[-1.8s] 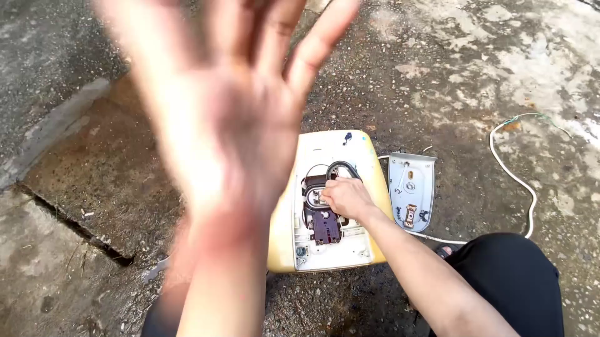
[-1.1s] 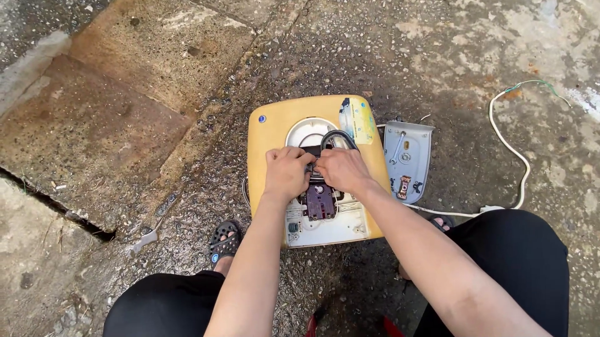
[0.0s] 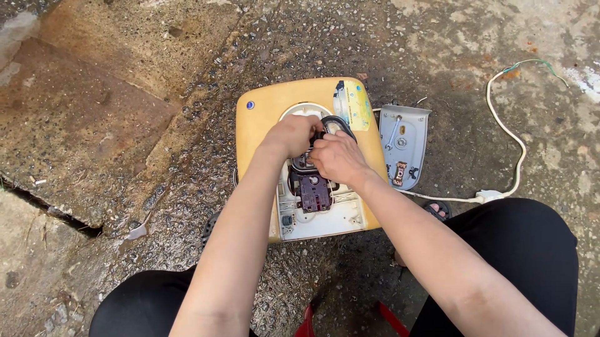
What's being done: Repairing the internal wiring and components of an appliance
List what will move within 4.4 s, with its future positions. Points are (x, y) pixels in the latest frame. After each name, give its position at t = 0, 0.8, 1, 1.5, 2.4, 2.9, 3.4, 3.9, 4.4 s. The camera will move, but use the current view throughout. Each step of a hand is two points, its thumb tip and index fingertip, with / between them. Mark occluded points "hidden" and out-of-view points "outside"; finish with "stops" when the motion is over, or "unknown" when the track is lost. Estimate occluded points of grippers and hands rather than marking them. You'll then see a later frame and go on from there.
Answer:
black oval rubber gasket: (337, 130) (316, 119) (281, 109) (293, 139) (310, 155) (312, 157) (307, 152) (308, 152) (312, 151)
left hand: (311, 133)/(319, 131) (302, 120)/(297, 99) (269, 119)/(255, 101) (276, 151)/(277, 133) (292, 155)/(288, 147) (297, 152)/(296, 143) (290, 153)/(294, 155) (294, 148)/(295, 153) (297, 147)/(297, 149)

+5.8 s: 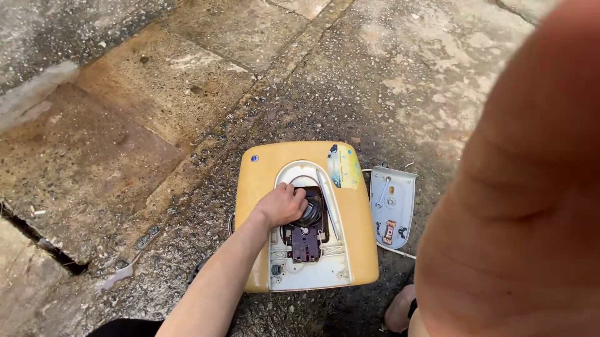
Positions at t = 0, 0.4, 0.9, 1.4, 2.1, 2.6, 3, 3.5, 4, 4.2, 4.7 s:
right hand: outside/(494, 126) (316, 198)/(319, 144) (319, 216)/(320, 215) (315, 220)/(315, 219) (312, 207)/(318, 210) (327, 213)/(317, 201) (323, 210)/(317, 197) (318, 204)/(314, 197) (317, 211)/(313, 203) (322, 216)/(318, 215) (316, 213)/(316, 215)

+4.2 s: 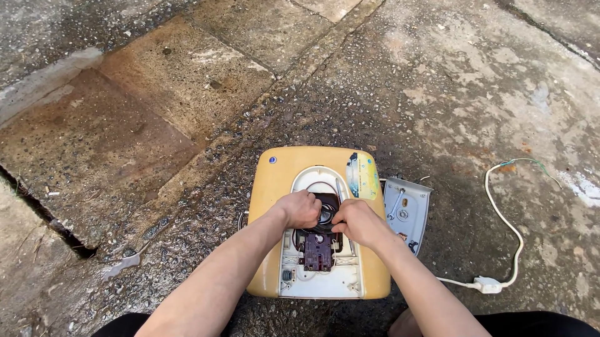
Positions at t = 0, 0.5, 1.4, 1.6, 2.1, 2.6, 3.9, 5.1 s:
left hand: (311, 214)/(310, 210) (312, 213)/(309, 211) (313, 215)/(311, 211) (313, 216)/(311, 212) (313, 212)/(308, 214) (307, 207)/(304, 209) (310, 199)/(311, 197) (314, 213)/(312, 215)
right hand: (335, 227)/(331, 226) (328, 223)/(329, 225) (327, 215)/(328, 217) (329, 215)/(328, 217) (329, 215)/(328, 214) (320, 218)/(327, 219) (320, 226)/(323, 228) (321, 226)/(325, 224)

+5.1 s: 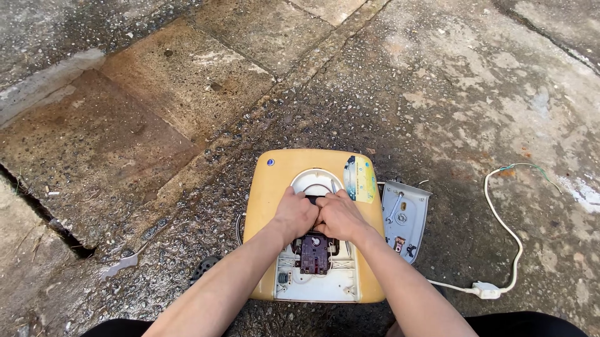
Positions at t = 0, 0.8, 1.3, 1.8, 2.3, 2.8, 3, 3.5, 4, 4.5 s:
right hand: (317, 228)/(321, 226) (327, 224)/(323, 209) (328, 219)/(326, 213) (328, 215)/(327, 211) (319, 225)/(324, 220) (318, 219)/(327, 222) stops

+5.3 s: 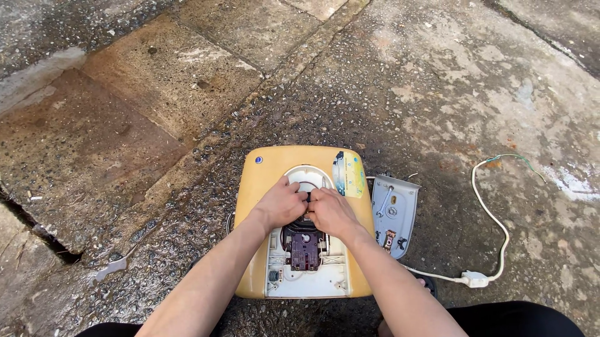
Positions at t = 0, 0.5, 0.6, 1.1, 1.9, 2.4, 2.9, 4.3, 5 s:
left hand: (302, 209)/(298, 207) (303, 209)/(301, 208) (302, 209)/(301, 208) (299, 209)/(301, 207) (303, 211)/(302, 211) (302, 227)/(296, 220) (300, 227)/(289, 225) (297, 228)/(294, 227) (294, 213)/(296, 218)
right hand: (308, 215)/(313, 216) (299, 224)/(311, 229) (296, 224)/(311, 230) (285, 229)/(298, 232) (312, 218)/(316, 214) (311, 216)/(317, 218) (309, 216)/(317, 217) (307, 211)/(313, 213) (306, 211)/(313, 215)

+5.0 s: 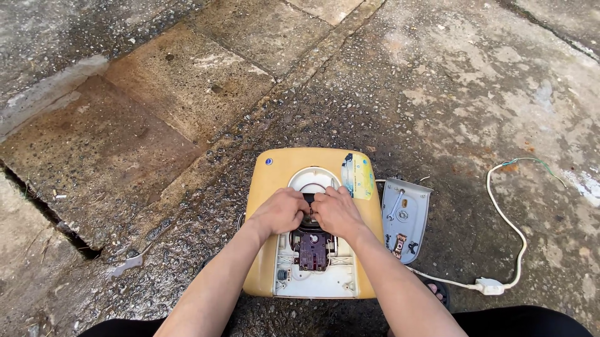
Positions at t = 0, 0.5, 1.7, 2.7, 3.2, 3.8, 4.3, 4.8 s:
left hand: (302, 213)/(303, 218) (301, 208)/(305, 205) (307, 225)/(307, 233) (301, 202)/(304, 203) (294, 213)/(293, 207) (296, 217)/(299, 213) stops

